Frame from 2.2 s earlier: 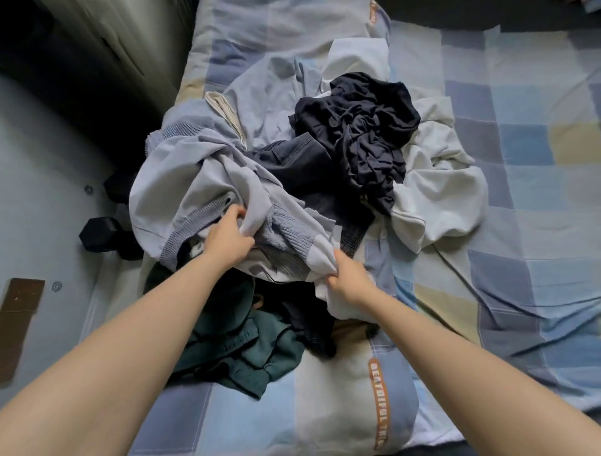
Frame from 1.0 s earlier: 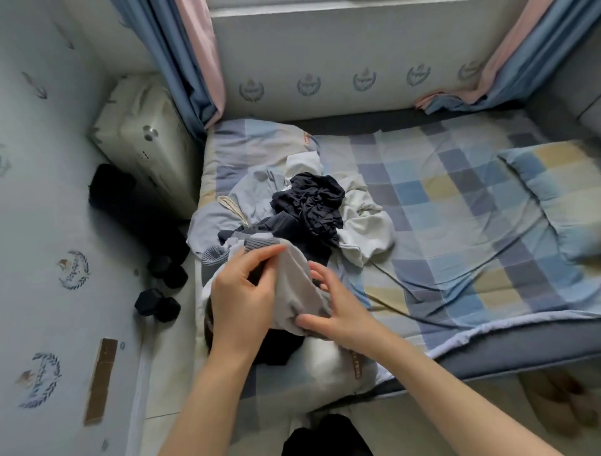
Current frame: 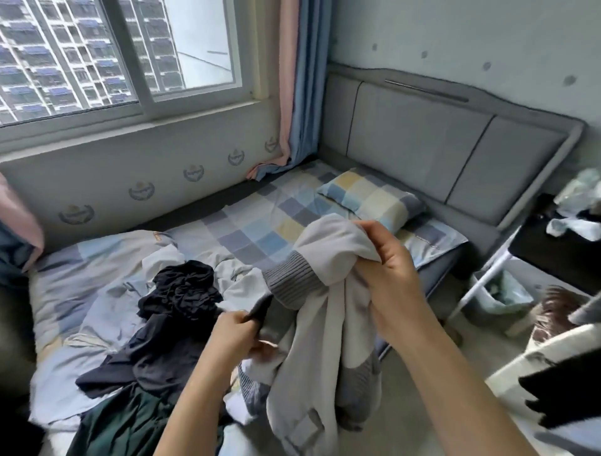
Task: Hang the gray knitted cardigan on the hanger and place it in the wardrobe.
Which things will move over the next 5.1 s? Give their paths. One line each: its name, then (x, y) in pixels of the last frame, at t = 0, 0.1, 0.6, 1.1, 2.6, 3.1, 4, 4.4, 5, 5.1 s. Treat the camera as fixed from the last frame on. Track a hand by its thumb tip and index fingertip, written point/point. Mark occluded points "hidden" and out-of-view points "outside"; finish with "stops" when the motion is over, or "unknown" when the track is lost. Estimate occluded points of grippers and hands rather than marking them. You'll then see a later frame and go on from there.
gray knitted cardigan: (315, 329) (363, 330) outside outside outside hidden hidden hidden hidden hidden
left hand: (260, 317)/(265, 330) (280, 300)/(296, 305) outside outside outside unknown
right hand: (340, 248)/(337, 235) (412, 245)/(406, 232) outside outside unknown

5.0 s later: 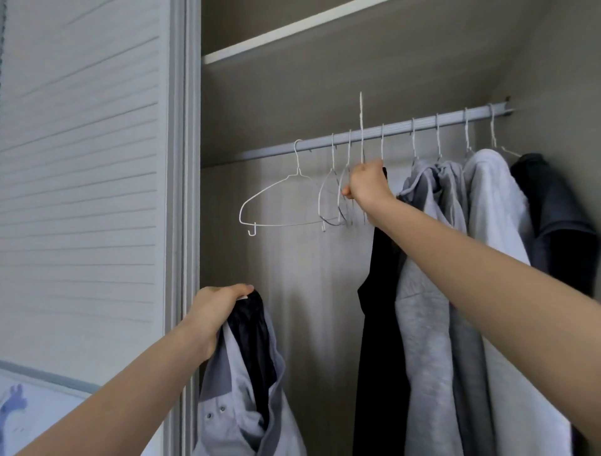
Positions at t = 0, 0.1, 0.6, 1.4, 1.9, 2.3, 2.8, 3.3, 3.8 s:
gray knitted cardigan: (246, 390) (242, 403) outside outside outside outside outside outside outside
white wire hanger: (362, 179) (367, 190) (390, 313) (370, 434) (352, 414) (374, 395) (333, 365) (302, 379) (310, 407)
left hand: (254, 290)/(253, 301) (253, 293)/(251, 304) (248, 308)/(234, 323) (250, 330)/(240, 353) (287, 288)/(307, 304) (332, 307)/(300, 324) (287, 297)/(257, 328) (253, 354)/(231, 375) (294, 384)/(259, 390)
right hand: (364, 166)/(361, 168) (366, 177)/(363, 181) (389, 291)/(385, 305) (459, 388)/(456, 403) (426, 407)/(413, 433) (426, 417)/(377, 452) outside (480, 436)/(472, 433) (454, 363)/(453, 374)

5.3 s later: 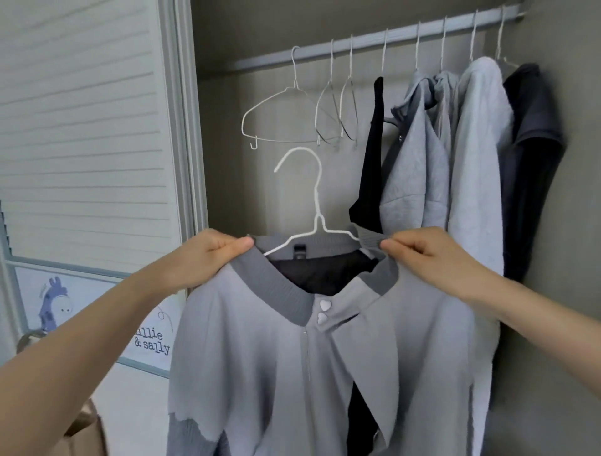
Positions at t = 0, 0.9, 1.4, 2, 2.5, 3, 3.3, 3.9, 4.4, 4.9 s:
gray knitted cardigan: (315, 357) (328, 307) (363, 256) (384, 204) (363, 167) (342, 184) (331, 198) (312, 250) (339, 241) (339, 241)
white wire hanger: (317, 235) (305, 179) (337, 87) (367, 22) (364, 11) (362, 69) (362, 71) (355, 78) hidden hidden
left hand: (253, 237)/(256, 267) (259, 201)/(251, 219) (317, 165)/(317, 179) (375, 113)/(383, 118) (371, 129)/(379, 139) (334, 183)/(335, 182) (320, 185)/(319, 168) (290, 255)/(295, 258) (275, 358)/(276, 340) outside
right hand: (382, 241)/(413, 260) (380, 210)/(386, 241) (385, 121)/(366, 134) (376, 67)/(383, 71) (360, 45)/(356, 43) (362, 92)/(356, 97) (347, 117)/(362, 88) (319, 212)/(319, 175) (302, 326)/(307, 285) outside

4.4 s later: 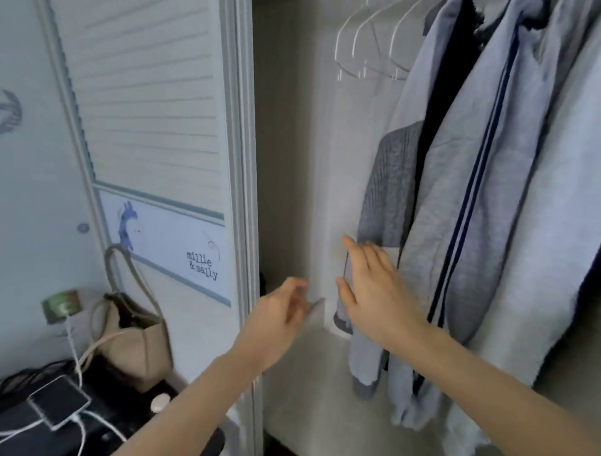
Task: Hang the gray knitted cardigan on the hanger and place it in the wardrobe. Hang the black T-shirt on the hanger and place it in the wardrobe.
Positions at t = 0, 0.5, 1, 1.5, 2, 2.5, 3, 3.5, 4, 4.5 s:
left hand: (307, 302)/(310, 286) outside unknown
right hand: (337, 277)/(348, 236) outside unknown

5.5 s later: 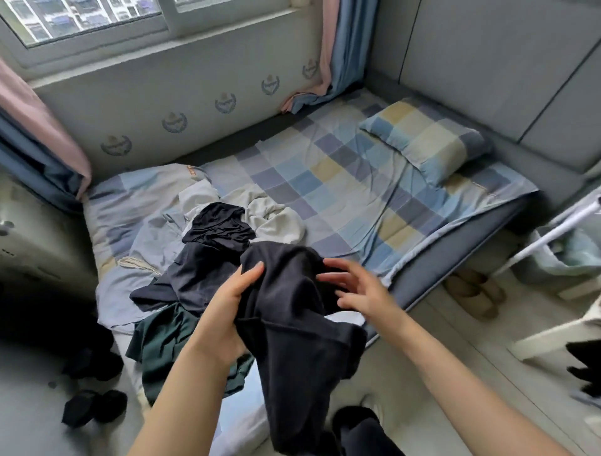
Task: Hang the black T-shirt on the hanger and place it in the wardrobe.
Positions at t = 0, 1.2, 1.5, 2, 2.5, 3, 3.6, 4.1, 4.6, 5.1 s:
black T-shirt: (296, 334) outside outside outside outside outside hidden hidden hidden hidden
left hand: (269, 266)/(284, 252) outside outside outside outside outside unknown
right hand: (338, 305)/(322, 269) outside outside outside outside unknown

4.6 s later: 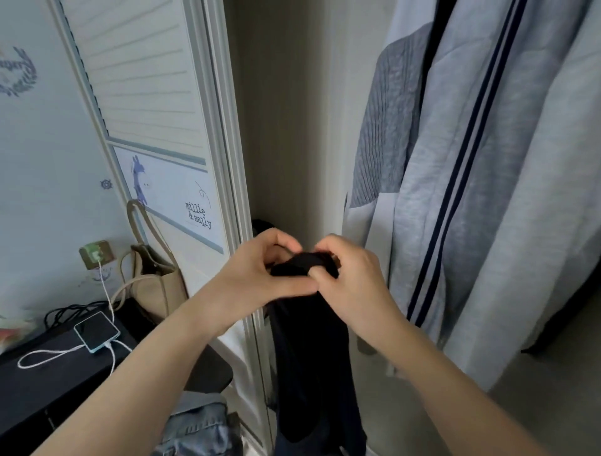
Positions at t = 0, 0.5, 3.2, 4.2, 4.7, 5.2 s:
black T-shirt: (315, 362) (320, 281) (283, 136) (283, 211) (286, 219) (277, 215)
white wire hanger: hidden outside outside (342, 39) (346, 78) (330, 115)
left hand: (317, 288)/(305, 257) (235, 282)/(231, 291) (300, 48)/(296, 70) (293, 115)/(288, 129) (279, 103)/(279, 116) (301, 104)/(291, 123)
right hand: (313, 264)/(309, 259) (344, 164)/(358, 169) outside (413, 65)/(422, 33) (439, 122)/(439, 84) (405, 153)/(399, 119)

